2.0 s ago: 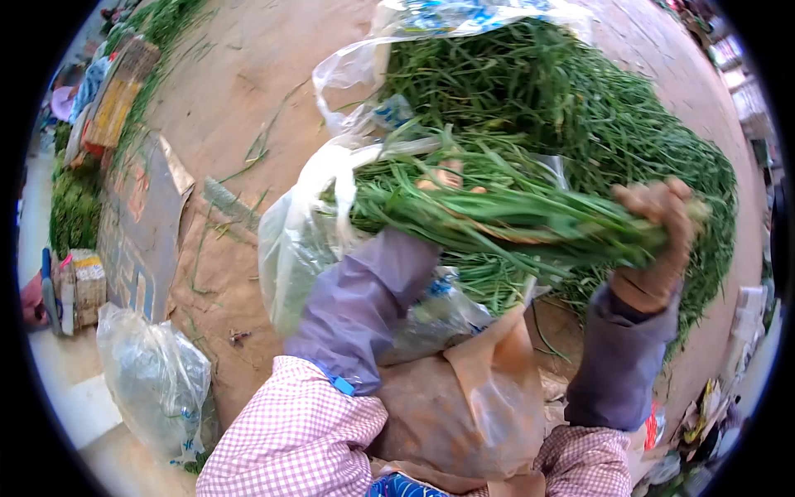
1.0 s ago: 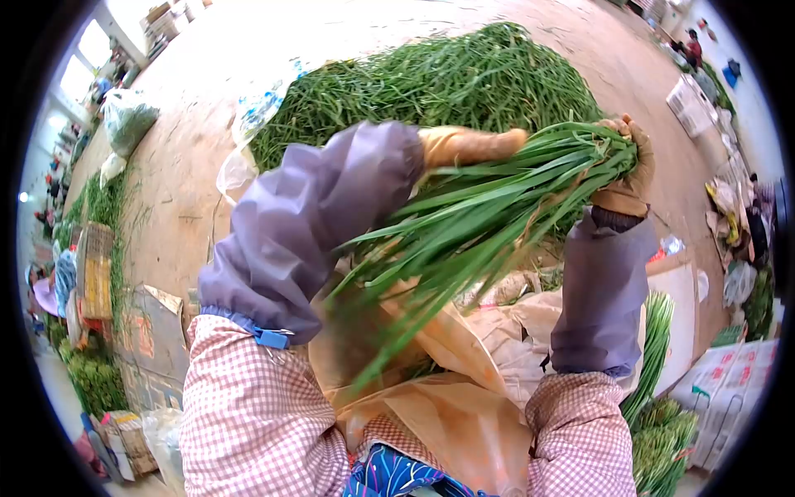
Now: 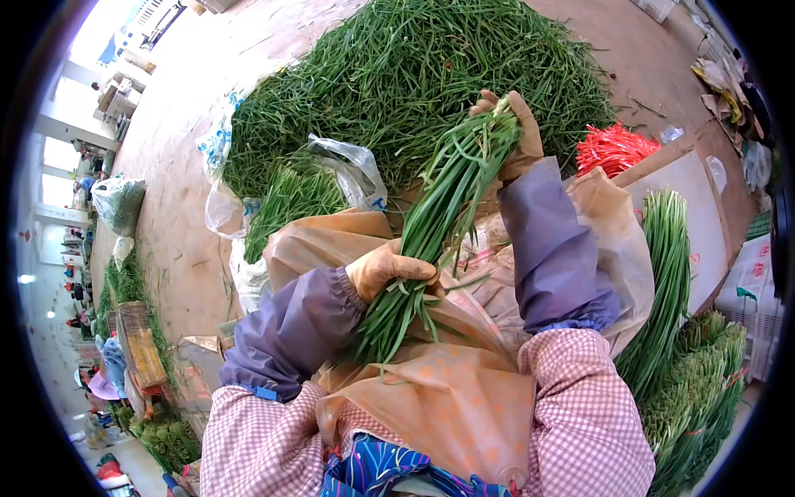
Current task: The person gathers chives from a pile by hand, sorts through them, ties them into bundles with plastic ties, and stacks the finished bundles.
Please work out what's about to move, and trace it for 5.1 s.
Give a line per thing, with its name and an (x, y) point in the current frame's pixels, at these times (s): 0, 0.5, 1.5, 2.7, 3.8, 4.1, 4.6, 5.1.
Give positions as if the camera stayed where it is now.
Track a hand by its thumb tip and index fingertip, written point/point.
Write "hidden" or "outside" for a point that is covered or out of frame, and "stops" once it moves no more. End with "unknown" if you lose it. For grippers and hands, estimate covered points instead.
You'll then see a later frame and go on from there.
bunch of green chives: (437, 217) (387, 158) (315, 246) (316, 263) (318, 257) (317, 260) (325, 261) (345, 269)
left hand: (430, 272)/(445, 260) (368, 210)/(371, 180) (301, 313)/(300, 298) (293, 329)/(303, 316) (295, 333)/(306, 320) (302, 336)/(307, 325) (309, 337)/(313, 325) (305, 335)/(307, 288)
right hand: (517, 91)/(488, 93) (419, 162)/(398, 172) (345, 210)/(346, 202) (355, 233)/(348, 205) (400, 153)/(401, 146) (327, 202)/(329, 203) (348, 223)/(355, 202) (462, 135)/(462, 134)

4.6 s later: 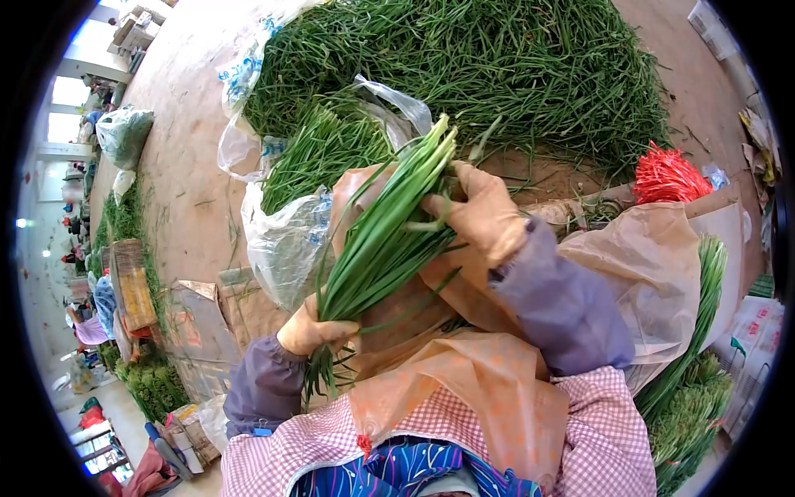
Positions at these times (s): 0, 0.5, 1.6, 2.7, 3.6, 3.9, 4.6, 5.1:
bunch of green chives: (383, 236) (410, 251) (403, 250) (419, 264) (642, 122) (553, 89) (436, 288) (435, 294)
left hand: (353, 330)/(358, 313) (349, 326)/(357, 269) (337, 314)/(347, 266) (353, 338)/(378, 297) (443, 188)/(464, 120) (629, 32)/outside (447, 231)/(477, 253) (460, 283)/(488, 246)
right hand: (430, 197)/(436, 170) (558, 121)/(557, 119) (566, 141)/(560, 135) (504, 159)/(465, 145) (706, 76)/(704, 75) unknown

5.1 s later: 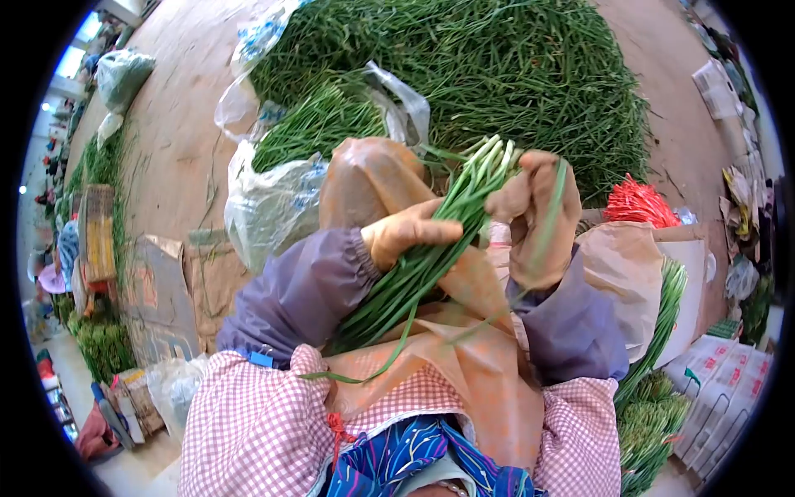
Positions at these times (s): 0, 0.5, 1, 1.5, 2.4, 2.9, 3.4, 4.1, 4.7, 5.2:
bunch of green chives: (429, 248) (440, 241) (441, 246) (445, 246) (451, 249) (464, 248) (452, 257) (450, 269) (441, 276) (455, 274)
left hand: (458, 233)/(478, 217) (460, 270)/(469, 243) (452, 273)/(456, 229) (451, 274)/(446, 225) (460, 287)/(465, 240) (477, 284)/(460, 214) (459, 189)/(466, 188) (455, 204)/(458, 191) (464, 156)/(476, 158) (493, 146)/(492, 159)
right hand: (550, 164)/(523, 161) (543, 198)/(559, 141) (558, 180)/(568, 164) (556, 143)/(550, 140) (510, 126)/(501, 133) (497, 183)/(489, 167) (505, 196)/(507, 185) (465, 213)/(475, 192) (513, 194)/(517, 177) (535, 185)/(543, 171)

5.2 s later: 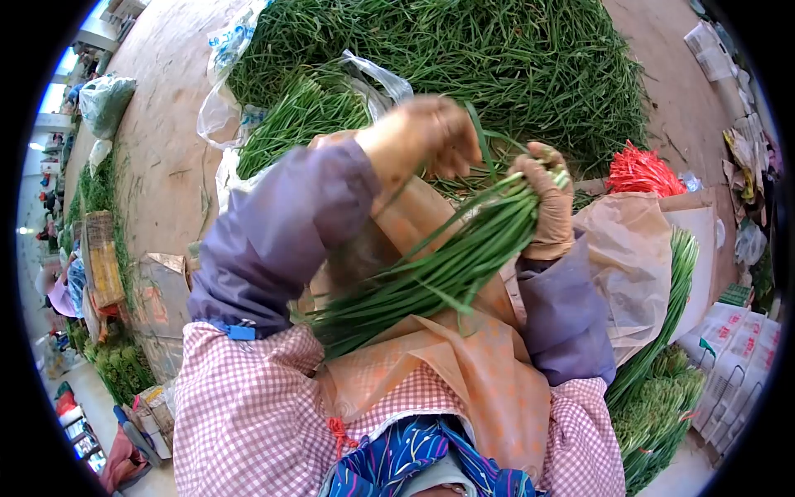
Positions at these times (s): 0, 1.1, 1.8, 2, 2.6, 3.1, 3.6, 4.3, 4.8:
bunch of green chives: (447, 267) (454, 254) (438, 254) (435, 252) (426, 241) (414, 195) (404, 121) (544, 186) (594, 205)
left hand: (473, 125)/(475, 140) (472, 282)/(490, 261) (457, 264)/(493, 231) (448, 260)/(488, 225) (449, 233)/(488, 204) (448, 117)/(457, 85) (344, 34)/(330, 15) (519, 87)/(512, 66) (447, 39)/(430, 28)
right hand: (527, 164)/(534, 147) (651, 120)/(605, 93) (509, 197)/(509, 201) (632, 153)/(622, 157) (578, 138)/(533, 118) (519, 141)/(498, 114) (558, 178)/(565, 149) (516, 226)/(512, 213) (577, 268)/(547, 226)

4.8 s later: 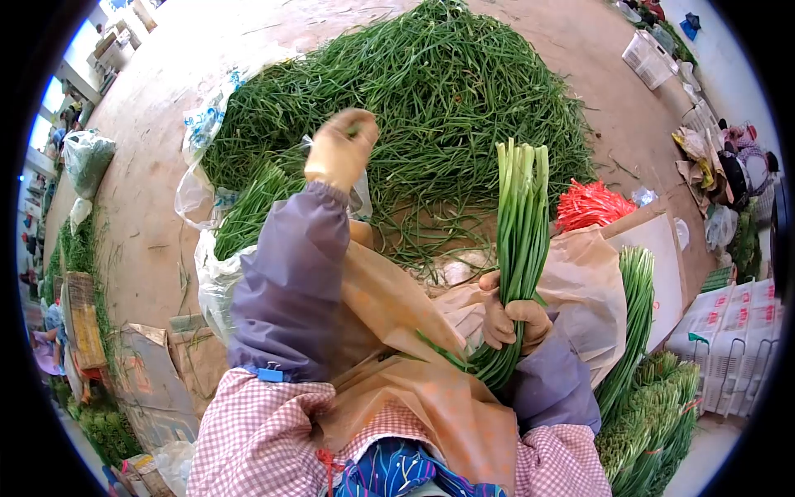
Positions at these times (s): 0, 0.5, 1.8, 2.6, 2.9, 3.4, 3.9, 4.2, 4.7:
bunch of green chives: (519, 255) (489, 268) hidden hidden hidden hidden hidden hidden hidden
bunch of green chives: hidden hidden hidden hidden (257, 183) (231, 189) (231, 209) (247, 203) (355, 142)
left hand: (383, 132)/(370, 122) (501, 210)/(500, 193) (264, 231)/(266, 228) (271, 200)/(258, 178) (259, 196)/(252, 177) (237, 195)/(229, 182) (241, 226)/(230, 211) (242, 212)/(247, 218) (228, 160)/(230, 144)
right hand: (511, 310)/(481, 281) (475, 315)/(462, 296) (506, 205)/(503, 172) (292, 202)/(289, 202) (296, 199)/(293, 199) (281, 189)/(284, 182) (217, 210)/(219, 190) (228, 184)/(230, 173) (417, 65)/(415, 58)

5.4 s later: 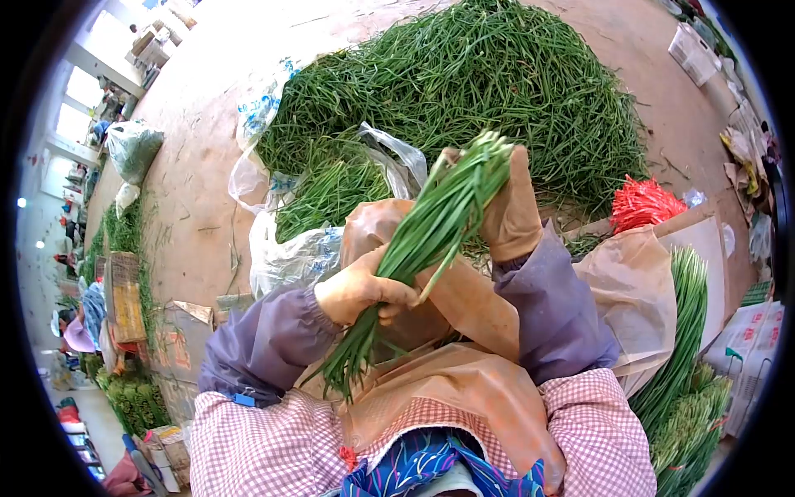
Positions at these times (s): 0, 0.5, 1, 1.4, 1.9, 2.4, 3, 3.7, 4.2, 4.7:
bunch of green chives: (422, 236) (397, 255) (374, 265) (373, 265) (376, 266) (375, 267) (378, 273) (386, 273) (423, 281) (432, 299)
left hand: (414, 299)/(428, 269) (379, 294)/(385, 249) (336, 309)/(364, 303) (339, 307)/(368, 302) (344, 305)/(372, 301) (345, 299)/(377, 296) (359, 294)/(388, 295) (367, 311)/(390, 299) (403, 336)/(402, 279) (419, 324)/(412, 288)
right hand: (520, 148)/(473, 141) (443, 251)/(437, 247) (523, 213)/(536, 177) (447, 226)/(437, 228) (444, 196)/(453, 165) (420, 229)/(415, 183) (546, 181)/(551, 168) (477, 243)/(476, 236) (517, 220)/(459, 201) (470, 228)/(453, 212)

